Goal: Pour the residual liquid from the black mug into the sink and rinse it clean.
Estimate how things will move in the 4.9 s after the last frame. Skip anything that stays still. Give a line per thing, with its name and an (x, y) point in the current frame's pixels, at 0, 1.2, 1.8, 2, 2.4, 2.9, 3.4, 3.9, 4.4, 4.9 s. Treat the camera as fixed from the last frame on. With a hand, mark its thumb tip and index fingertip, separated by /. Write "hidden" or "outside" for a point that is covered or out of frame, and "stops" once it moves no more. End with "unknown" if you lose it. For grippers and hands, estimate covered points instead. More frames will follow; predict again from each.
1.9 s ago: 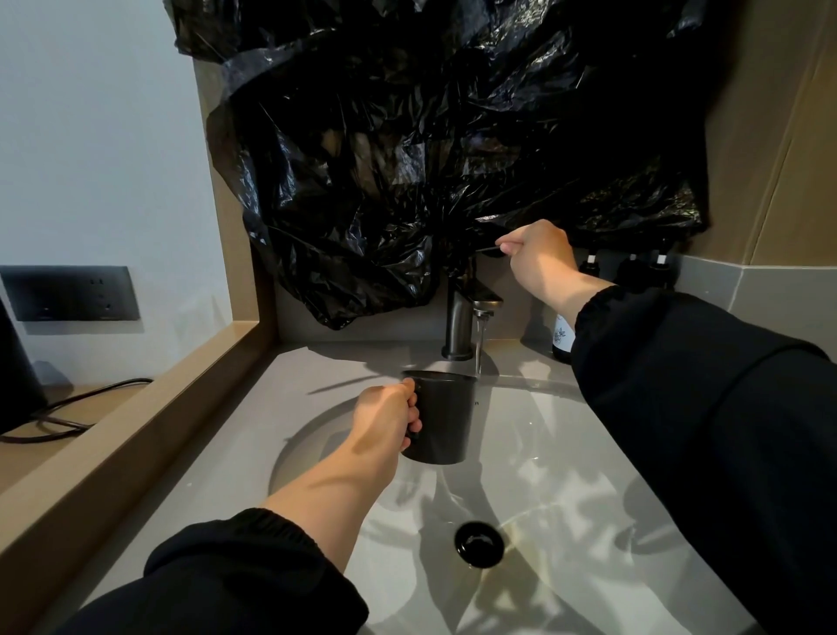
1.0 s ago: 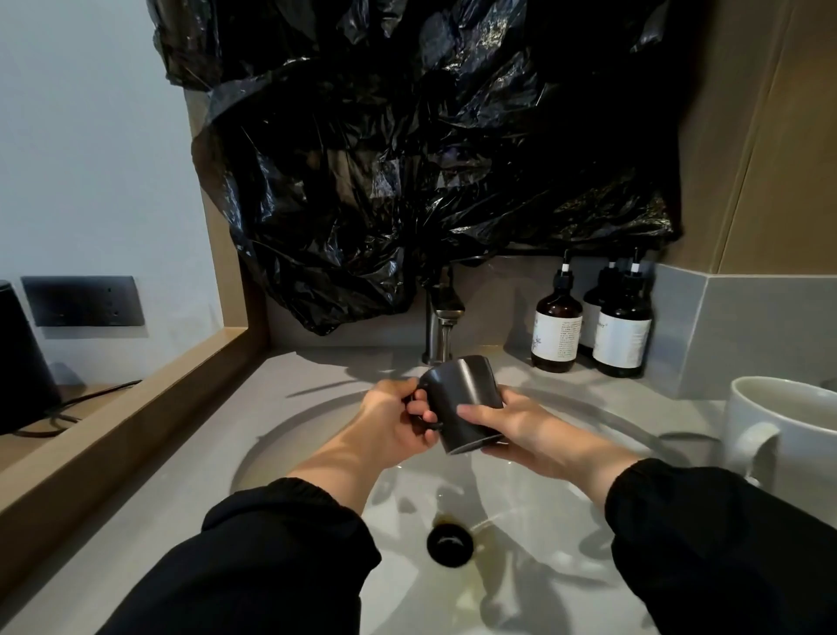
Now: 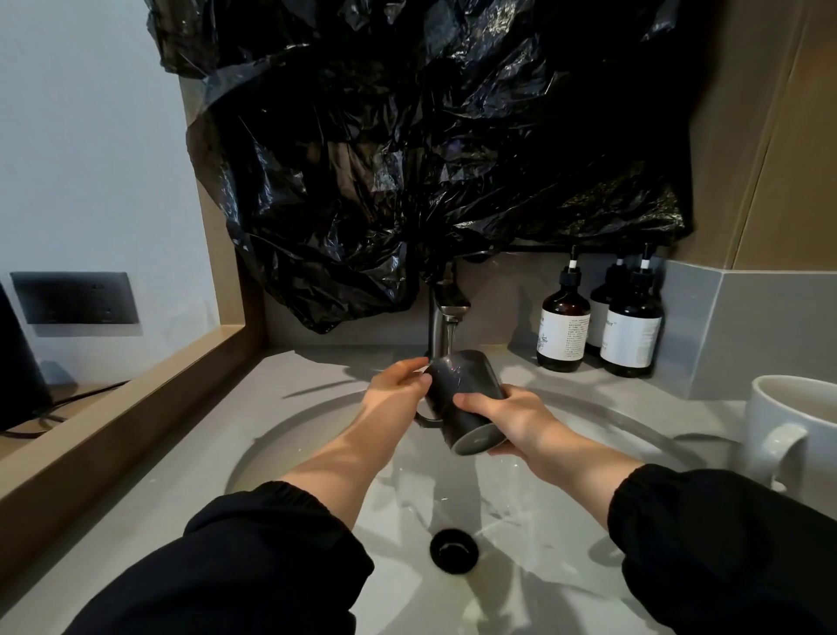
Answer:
black mug: (466, 401) (449, 427) (463, 429) (447, 429) (435, 418) (439, 412) (444, 409) (470, 393) (464, 395) (447, 400)
left hand: (426, 376)/(432, 361) (425, 383)/(426, 389) (441, 391)/(444, 373) (422, 381)/(430, 381) (396, 363)/(401, 374) (401, 393)/(399, 401) (411, 395)/(405, 362) (462, 416)/(423, 357) (458, 390)/(431, 377) (423, 366)/(437, 405)
right hand: (448, 398)/(466, 397) (466, 390)/(464, 414) (480, 391)/(483, 422) (464, 388)/(468, 424) (439, 388)/(436, 412) (428, 400)/(461, 374) (426, 378)/(465, 376) (478, 361)/(479, 389) (494, 352)/(474, 384) (461, 366)/(464, 399)

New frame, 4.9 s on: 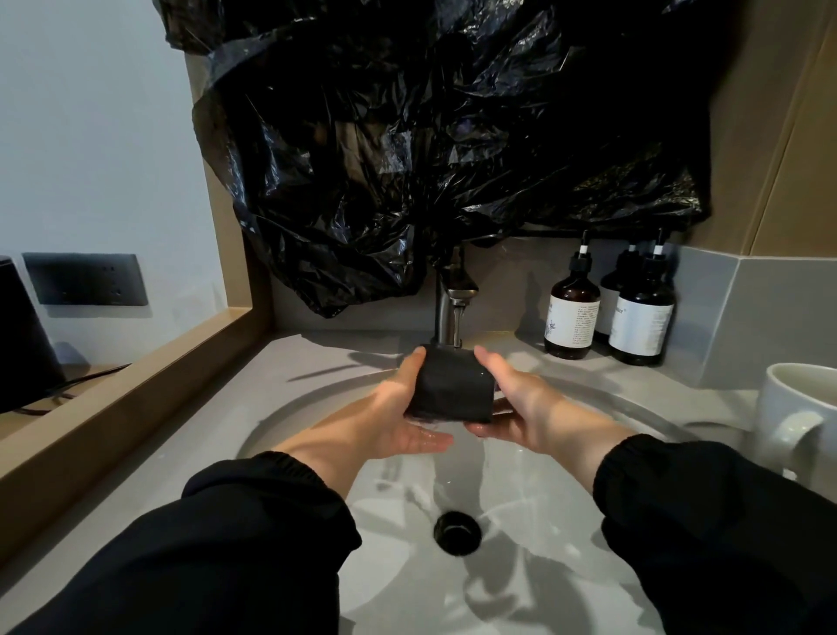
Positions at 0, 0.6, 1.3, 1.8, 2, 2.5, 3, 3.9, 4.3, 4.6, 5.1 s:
black mug: (452, 385) (478, 369) (473, 405) (476, 407) (471, 385) (458, 374) (448, 391) (463, 379) (453, 386) (453, 382) (472, 373)
left hand: (429, 351)/(442, 390) (461, 404)/(455, 371) (431, 396)/(439, 401) (431, 371)/(438, 383) (421, 356)/(421, 349) (409, 349)/(418, 363) (424, 357)/(427, 372) (450, 370)/(444, 361) (458, 389)/(446, 361) (459, 386)/(441, 356) (424, 354)/(438, 368)
right hand: (468, 351)/(470, 384) (498, 348)/(471, 384) (489, 371)/(484, 417) (497, 363)/(491, 414) (491, 355)/(484, 384) (451, 398)/(492, 326) (458, 434)/(457, 336) (459, 419)/(478, 324) (461, 427)/(459, 329) (462, 421)/(461, 327) (469, 421)/(492, 325)

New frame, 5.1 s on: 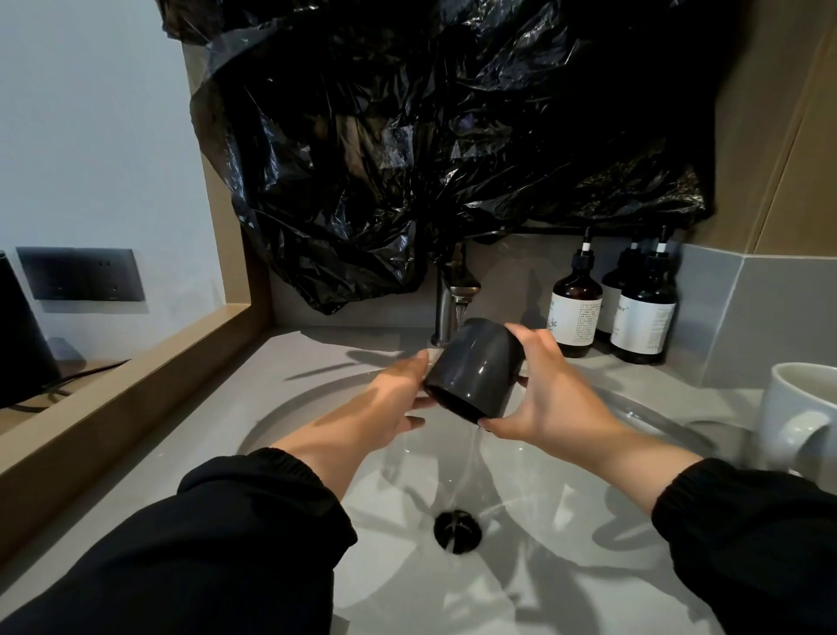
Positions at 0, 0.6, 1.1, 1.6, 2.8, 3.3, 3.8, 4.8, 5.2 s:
black mug: (473, 371) (470, 380) (500, 369) (448, 371) (473, 385) (471, 385) (478, 372) (465, 406) (471, 413)
left hand: (425, 351)/(438, 366) (414, 363)/(430, 366) (452, 353)/(464, 356) (409, 360)/(416, 363) (427, 351)/(437, 367) (424, 375)/(431, 388) (445, 366)/(438, 388) (430, 426)/(439, 435) (427, 439)/(436, 444)
right hand: (471, 420)/(494, 322) (479, 363)/(474, 370) (477, 364)/(493, 347) (427, 368)/(444, 348) (487, 349)/(486, 394) (494, 337)/(481, 379) (513, 344)/(467, 367) (502, 279)/(489, 240) (521, 311)/(521, 249)

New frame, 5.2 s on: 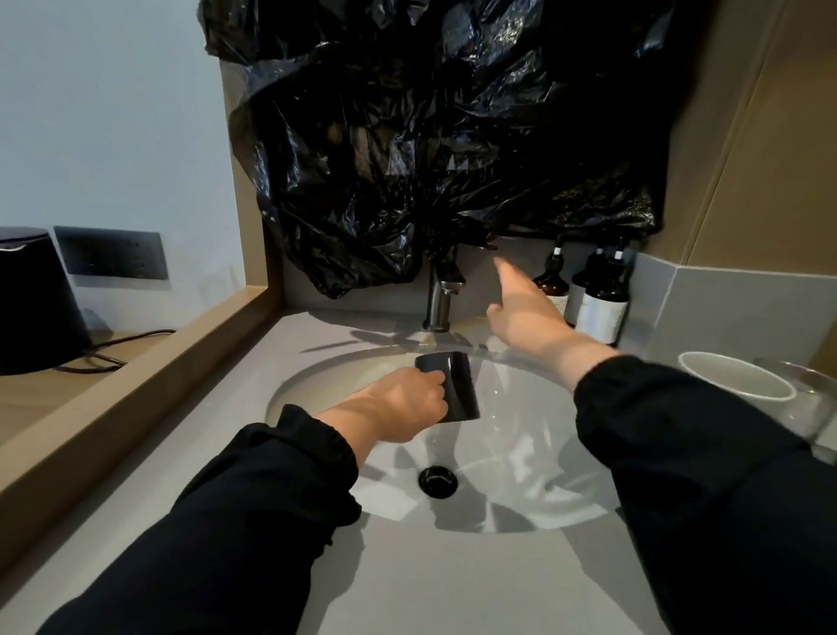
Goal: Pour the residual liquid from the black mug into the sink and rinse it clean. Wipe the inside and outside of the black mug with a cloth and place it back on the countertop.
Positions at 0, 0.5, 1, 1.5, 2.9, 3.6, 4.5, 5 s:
black mug: (452, 385) (528, 375) (566, 390) (597, 426) (438, 385) (440, 396) (445, 397) (448, 393)
dark brown cloth: hidden outside outside outside (472, 404) (466, 417) (468, 411) (474, 428)
left hand: (416, 404)/(423, 409) (499, 338)/(507, 360) (537, 357)/(552, 377) (563, 383)/(570, 410) (403, 356)/(410, 367) (424, 363)/(429, 379) (414, 359)/(421, 374) (411, 360)/(418, 372)
right hand: (496, 305)/(499, 254) (599, 332)/(583, 298) outside outside (482, 384)/(468, 346) (464, 373)/(450, 360) (462, 398)/(451, 367) (476, 376)/(461, 355)

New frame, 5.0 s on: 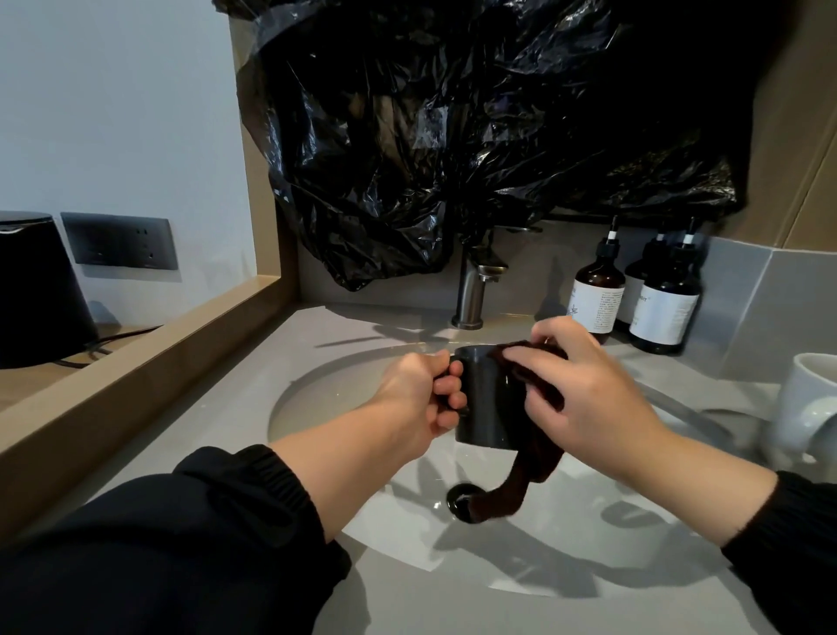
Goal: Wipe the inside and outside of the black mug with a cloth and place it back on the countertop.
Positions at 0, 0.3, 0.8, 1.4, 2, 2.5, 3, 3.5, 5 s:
black mug: (489, 398) (483, 408) (499, 423) (489, 382) (472, 383) (468, 364) (473, 360) (482, 384) (479, 370)
dark brown cloth: (534, 445) (540, 456) (562, 476) (560, 411) (522, 351) (498, 376) (503, 423) (534, 418) (534, 424)
left hand: (443, 358)/(453, 372) (447, 352)/(451, 373) (497, 366)/(490, 372) (477, 326)/(494, 364) (462, 319)/(475, 352) (470, 310)/(464, 333) (462, 312)/(473, 344) (479, 313)/(479, 347) (463, 328)/(490, 363)
right hand: (526, 378)/(506, 351) (528, 397)/(516, 374) (526, 425)/(539, 424) (526, 349)/(534, 337) (502, 345)/(502, 309) (487, 370)/(474, 349) (496, 396)/(468, 376) (526, 352)/(497, 321) (533, 333)/(513, 317)

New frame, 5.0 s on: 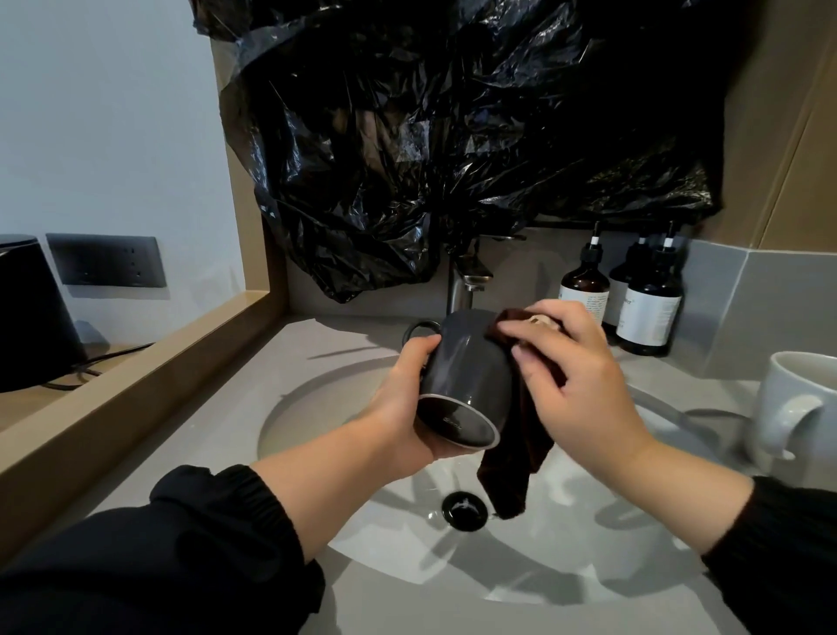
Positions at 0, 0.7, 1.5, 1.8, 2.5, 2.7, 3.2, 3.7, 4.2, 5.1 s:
black mug: (467, 380) (486, 410) (485, 435) (477, 419) (465, 402) (451, 386) (453, 384) (452, 385) (466, 401) (461, 392)
dark brown cloth: (521, 432) (570, 437) (560, 460) (546, 417) (489, 331) (465, 385) (489, 431) (489, 467) (520, 422) (548, 423)
left hand: (449, 338)/(477, 372) (456, 355)/(471, 384) (470, 349)/(489, 393) (446, 345)/(467, 397) (426, 337)/(471, 383) (419, 336)/(468, 378) (414, 335)/(461, 382) (415, 338)/(467, 389) (433, 343)/(468, 395) (424, 337)/(459, 390)
right hand: (517, 342)/(497, 326) (512, 377)/(534, 392) (484, 399)/(523, 400) (511, 330)/(523, 336) (477, 354)/(465, 345) (451, 414)/(445, 404) (467, 414)/(460, 403) (463, 408)/(460, 405) (497, 345)/(498, 341) (521, 342)/(508, 317)

